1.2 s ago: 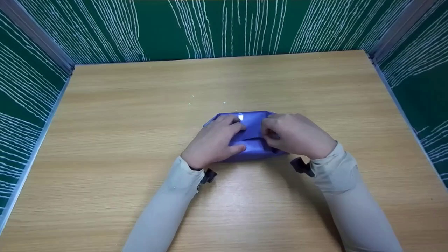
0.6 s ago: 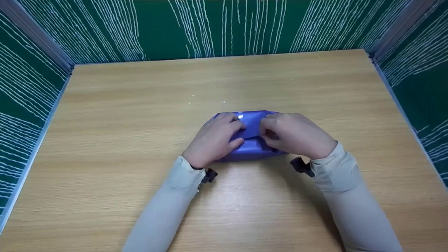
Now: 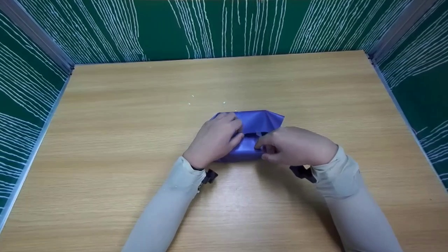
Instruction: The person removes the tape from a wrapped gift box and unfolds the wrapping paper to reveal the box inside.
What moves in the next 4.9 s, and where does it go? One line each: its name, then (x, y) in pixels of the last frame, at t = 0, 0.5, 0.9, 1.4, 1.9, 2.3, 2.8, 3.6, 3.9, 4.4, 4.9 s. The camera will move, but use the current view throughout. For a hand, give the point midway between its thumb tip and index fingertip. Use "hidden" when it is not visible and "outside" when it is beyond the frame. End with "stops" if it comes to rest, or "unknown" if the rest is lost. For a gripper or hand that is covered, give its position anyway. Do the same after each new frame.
blue wrapping paper: (248, 136) (247, 136) (247, 135) (244, 132) (246, 123) stops
left hand: (249, 132) (245, 124) (245, 124) (255, 137) (255, 139) (254, 138) (252, 121) (231, 108) (225, 109) (221, 116) (223, 124)
right hand: (269, 154) (272, 143) (270, 136) (266, 129) (265, 102) (273, 100) (274, 111) stops

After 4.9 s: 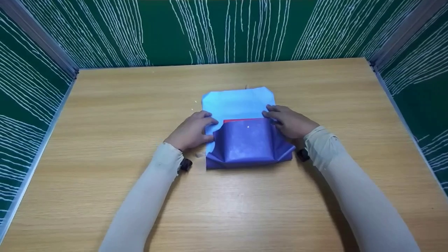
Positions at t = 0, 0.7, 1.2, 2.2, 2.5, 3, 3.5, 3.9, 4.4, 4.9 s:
blue wrapping paper: (246, 129) (248, 140) (249, 141) (251, 157) (251, 155) (250, 156) stops
left hand: (226, 129) (226, 144) (228, 153) unknown
right hand: (277, 116) (276, 117) (275, 117) (281, 136) (281, 152) (278, 164) (280, 171) (280, 169) (278, 164) (277, 160)

